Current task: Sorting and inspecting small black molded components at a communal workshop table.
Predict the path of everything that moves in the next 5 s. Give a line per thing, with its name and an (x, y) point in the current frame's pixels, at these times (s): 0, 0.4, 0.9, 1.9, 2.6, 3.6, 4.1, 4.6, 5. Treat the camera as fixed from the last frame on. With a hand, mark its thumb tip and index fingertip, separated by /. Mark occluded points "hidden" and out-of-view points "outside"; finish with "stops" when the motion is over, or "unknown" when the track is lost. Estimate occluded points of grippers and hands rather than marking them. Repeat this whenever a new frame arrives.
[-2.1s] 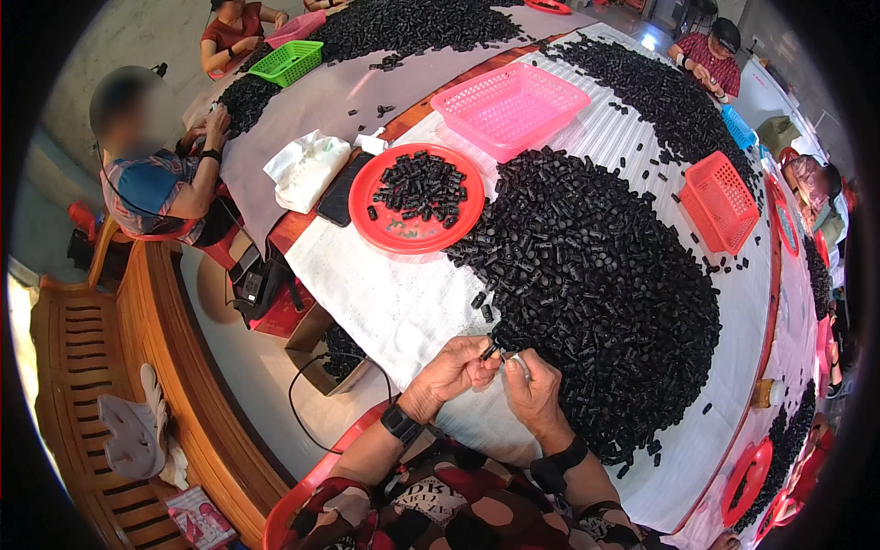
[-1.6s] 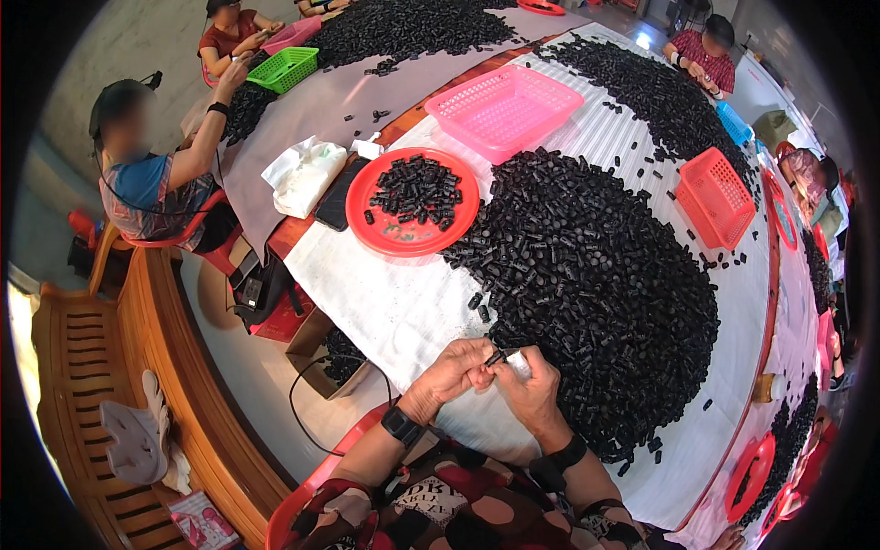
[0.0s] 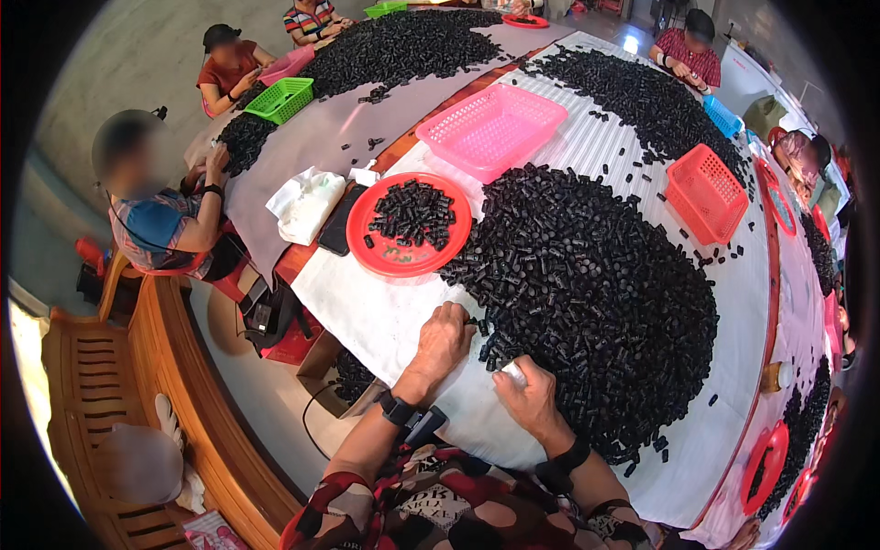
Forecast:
small black molded component: (470, 322) (488, 362) (499, 369) (482, 360) (487, 366) (498, 365) (486, 360) stops
left hand: (470, 329)/(462, 317) (480, 356)/(492, 361) (489, 365)/(495, 366) (471, 353)/(486, 356) (474, 359)/(489, 359) (485, 367)/(495, 363) (474, 353)/(491, 353) (476, 354)/(492, 362) (476, 354)/(491, 364)

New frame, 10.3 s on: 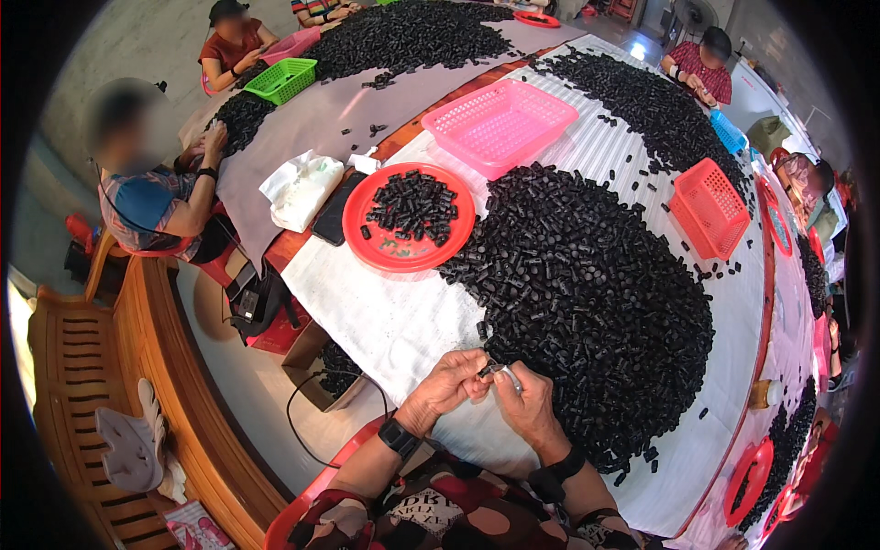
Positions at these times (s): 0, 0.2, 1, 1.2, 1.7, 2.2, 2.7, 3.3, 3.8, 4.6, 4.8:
small black molded component: (483, 330) (483, 330) (483, 330) (483, 330) (483, 330) (483, 330) (484, 332) (486, 361) (495, 377) (483, 364) (485, 371)
left hand: (480, 357)/(486, 369) (480, 357)/(486, 369) (479, 357)/(489, 370) (478, 356)/(489, 370) (478, 355)/(487, 366) (466, 324)/(472, 316) (480, 336)/(479, 330) (476, 352)/(490, 359) (485, 363)/(494, 366) (474, 355)/(490, 355) (474, 361)/(491, 360)

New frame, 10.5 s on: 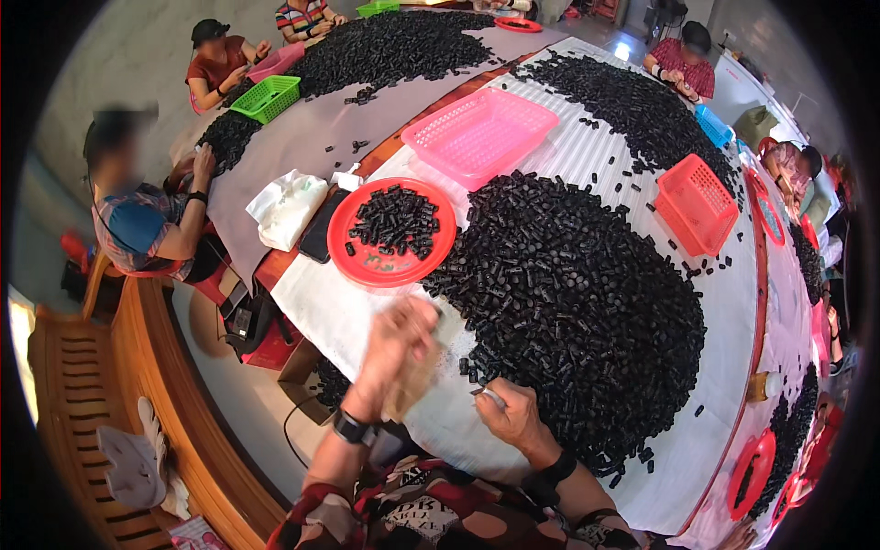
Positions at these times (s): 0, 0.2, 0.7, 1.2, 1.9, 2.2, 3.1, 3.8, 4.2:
small silver metal hand tool: (491, 396) (490, 392) (497, 392) (509, 379) (508, 379) (507, 380) (498, 385) stops
left hand: (433, 312)/(434, 319) (384, 250)/(385, 249) (458, 370)/(468, 357) (466, 366)/(477, 366) (462, 363)/(476, 362) (469, 369)/(482, 362) (459, 365)/(475, 373) stops
right hand: (479, 395)/(491, 398) (479, 392)/(489, 393) (485, 392)/(493, 387) (502, 377)/(495, 388) (496, 380)/(498, 375) (497, 383)/(499, 374) (485, 385)/(493, 386) stops

